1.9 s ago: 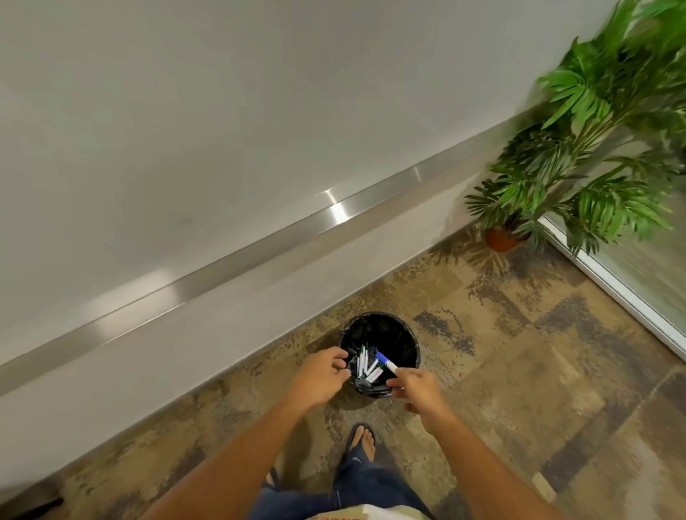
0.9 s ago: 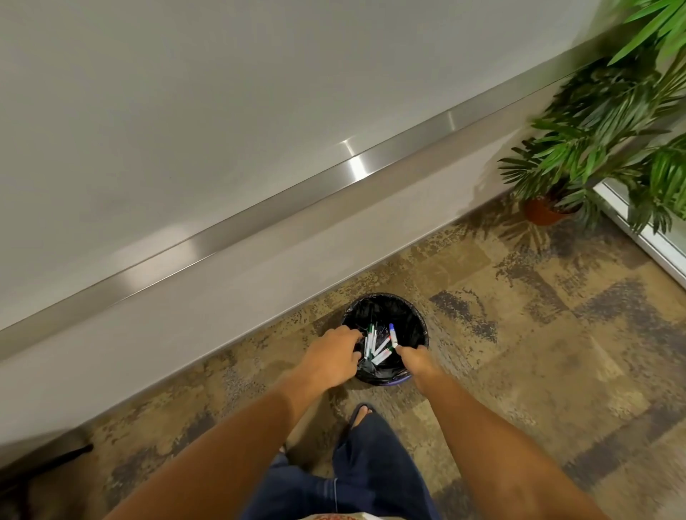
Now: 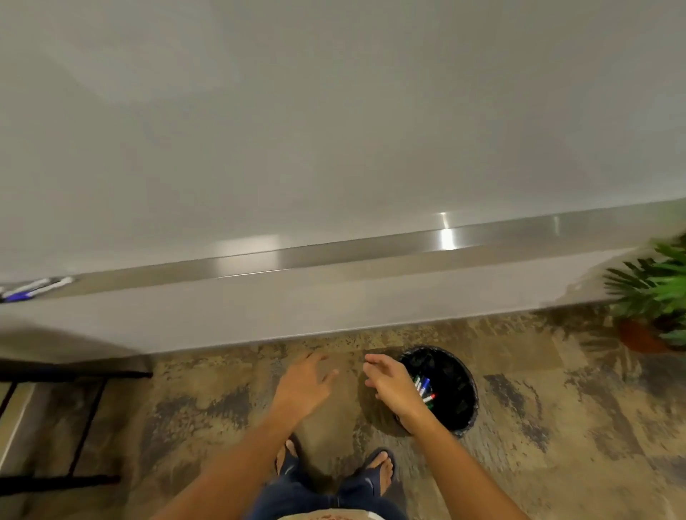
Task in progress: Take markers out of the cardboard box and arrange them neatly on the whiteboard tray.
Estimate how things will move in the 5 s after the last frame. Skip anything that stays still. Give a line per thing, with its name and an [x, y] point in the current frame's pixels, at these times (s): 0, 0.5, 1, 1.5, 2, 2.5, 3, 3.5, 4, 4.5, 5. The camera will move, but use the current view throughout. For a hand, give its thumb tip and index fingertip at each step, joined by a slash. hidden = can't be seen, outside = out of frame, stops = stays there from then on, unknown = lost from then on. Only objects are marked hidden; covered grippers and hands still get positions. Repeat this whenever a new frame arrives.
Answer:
left hand: [337, 368]/[329, 353] [203, 382]/[198, 371] outside outside outside outside outside outside outside outside outside
right hand: [366, 364]/[363, 357] [235, 367]/[233, 359] outside outside outside outside outside outside outside outside outside

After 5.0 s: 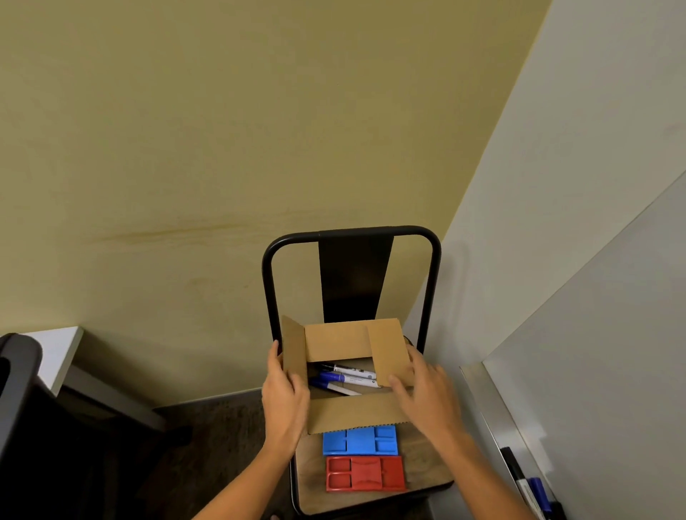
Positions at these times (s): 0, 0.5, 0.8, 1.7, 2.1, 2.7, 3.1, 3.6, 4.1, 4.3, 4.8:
blue-capped white marker: [347, 378] [347, 378] [318, 381] [320, 377] [341, 355] [458, 341] [480, 374] [460, 385] [452, 379] [435, 368] [436, 382]
black-capped white marker: [352, 371] [352, 371] [342, 370] [320, 369] [340, 344] [467, 340] [491, 374] [469, 384] [463, 378] [445, 367] [406, 358]
blue-capped marker with black and white barrel: [337, 388] [337, 388] [337, 388] [337, 388] [337, 388] [356, 392] [366, 395] [357, 334] [290, 329] [318, 330] [348, 349]
left hand: [293, 372]/[275, 341] [284, 388]/[265, 372] [283, 388]/[263, 370] [283, 384]/[262, 366] [303, 371]/[306, 350] [349, 389]/[349, 385] [349, 387]/[350, 384] [349, 345]/[341, 349] [295, 352]/[286, 351] [333, 346]/[322, 353] [338, 370]/[333, 356]
right hand: [389, 375]/[406, 343] [339, 383]/[338, 371] [339, 393]/[339, 379] [342, 387]/[345, 376] [364, 358]/[360, 354] [434, 351]/[437, 370] [444, 385]/[446, 399] [432, 391]/[433, 396] [424, 379]/[422, 380] [414, 371]/[411, 375] [391, 368]/[395, 357]

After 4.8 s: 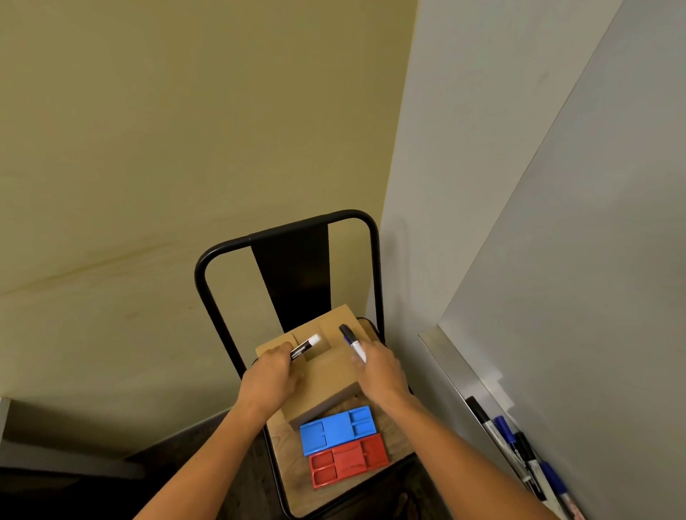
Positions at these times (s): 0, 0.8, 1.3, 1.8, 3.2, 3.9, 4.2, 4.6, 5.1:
blue-capped white marker: [385, 357] [394, 378] outside outside outside outside outside stops
black-capped white marker: [354, 343] [405, 381] outside outside outside outside outside outside outside
blue-capped marker with black and white barrel: [304, 346] [366, 368] [454, 458] outside outside outside outside outside outside
left hand: [301, 369]/[293, 356] [358, 371]/[348, 390] [440, 460]/[433, 462] outside outside outside outside outside outside
right hand: [353, 353]/[355, 341] [392, 381]/[391, 395] outside outside outside outside outside outside outside

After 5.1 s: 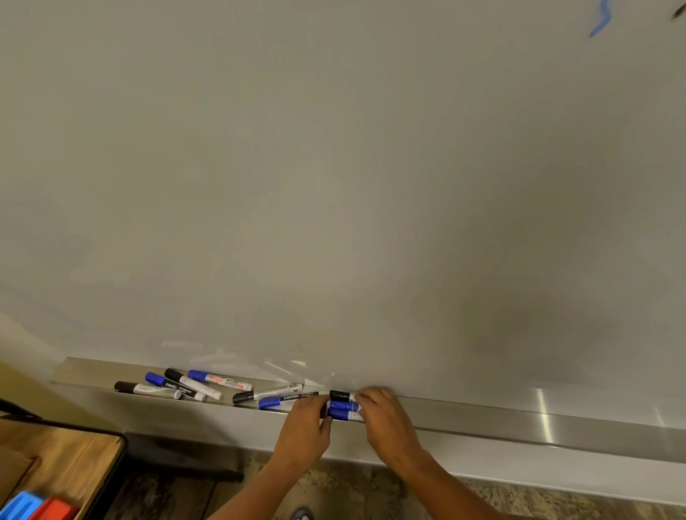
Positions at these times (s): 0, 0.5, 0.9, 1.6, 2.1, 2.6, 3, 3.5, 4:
blue-capped marker with black and white barrel: [285, 400] [283, 399] [291, 400] [293, 404] [331, 409] [305, 412] [263, 396] [252, 401] [270, 407]
blue-capped marker with red label: [221, 381] [221, 381] [221, 381] [221, 381] [221, 381] [221, 381] [223, 381] [233, 382] [236, 381]
left hand: [333, 413]/[333, 396] [330, 407]/[330, 390] [301, 409]/[307, 387] [296, 422]/[301, 394] [310, 424]/[324, 409] [261, 400]/[262, 398] [215, 393]/[227, 373] [227, 418]/[233, 395] [235, 407]/[242, 384]
right hand: [351, 442]/[353, 407] [353, 419]/[350, 392] [350, 405]/[343, 375] [352, 404]/[345, 374] [324, 422]/[324, 386] [330, 426]/[316, 411] [276, 401]/[275, 386] [263, 404]/[263, 385] [276, 408]/[269, 387]

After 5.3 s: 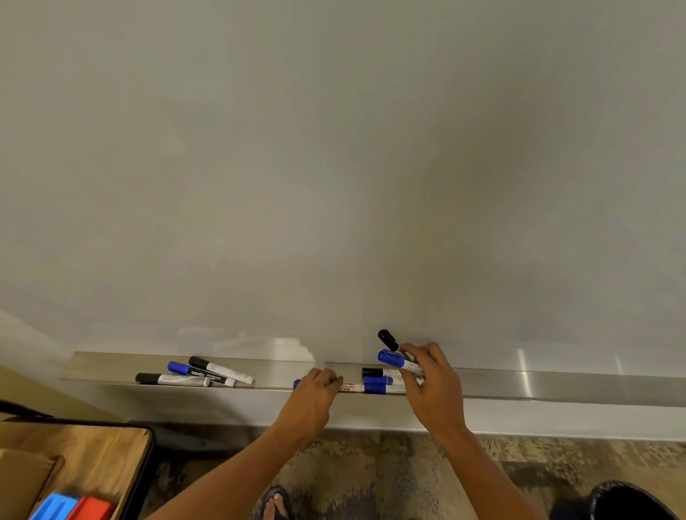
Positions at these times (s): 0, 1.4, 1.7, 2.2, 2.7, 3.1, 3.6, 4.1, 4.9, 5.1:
blue-capped marker with black and white barrel: [401, 362] [374, 349] [370, 349] [346, 359] [316, 361] [316, 365] [339, 367] [339, 367] [335, 367] [325, 367]
black-capped white marker: [394, 346] [299, 373] [307, 377] [318, 378] [315, 381] [315, 381] [315, 381] [315, 381] [333, 379] [321, 378]
blue-capped marker with red label: [332, 387] [320, 389] [320, 389] [320, 389] [320, 389] [320, 389] [320, 389] [320, 389] [333, 388] [318, 387]
left hand: [325, 395]/[342, 373] [290, 379]/[294, 365] [289, 380]/[300, 366] [297, 380]/[309, 370] [281, 376]/[288, 361] [293, 379]/[294, 359] [302, 381]/[307, 363] [313, 376]/[316, 359] [312, 380]/[313, 358] [296, 379]/[297, 359]
right hand: [402, 368]/[403, 350] [371, 356]/[363, 357] [380, 359]/[374, 361] [359, 365]/[353, 358] [326, 374]/[324, 362] [337, 394]/[334, 372] [368, 396]/[379, 375] [372, 395]/[382, 373] [346, 394]/[353, 372] [326, 387]/[330, 364]

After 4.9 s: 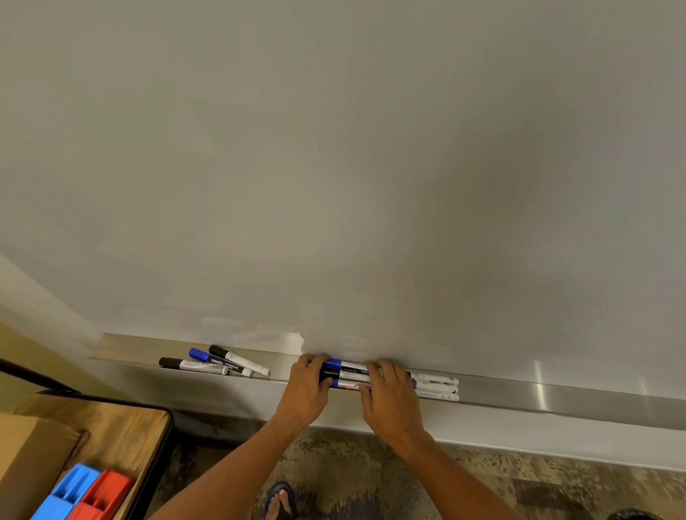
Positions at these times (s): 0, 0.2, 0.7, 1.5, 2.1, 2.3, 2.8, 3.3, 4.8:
blue-capped marker with red label: [347, 384] [332, 383] [345, 384] stops
black-capped white marker: [194, 366] [194, 366] [194, 366] [209, 369] [208, 347] [235, 348] [300, 368] [304, 378] [286, 376]
blue-capped marker with black barrel: [221, 362] [221, 362] [221, 362] [209, 359] [236, 356] [280, 361] [361, 364] [380, 364] [344, 346]
black-capped white marker: [239, 360] [239, 360] [239, 360] [222, 349] [210, 341] [236, 344] [304, 364] hidden [281, 357]
left hand: [326, 376]/[328, 355] [310, 374]/[312, 355] [223, 371]/[225, 352] [201, 372]/[200, 362] [186, 350]/[193, 348] [212, 345]/[213, 355] [292, 362]/[288, 366] [295, 375]/[297, 368] [255, 357]/[258, 346]
right hand: [358, 393]/[366, 372] [340, 384]/[344, 361] [259, 367]/[259, 345] [230, 378]/[219, 348] [246, 381]/[246, 360] [281, 382]/[284, 368] [355, 384]/[361, 366] [374, 384]/[380, 365] [341, 364]/[339, 349]

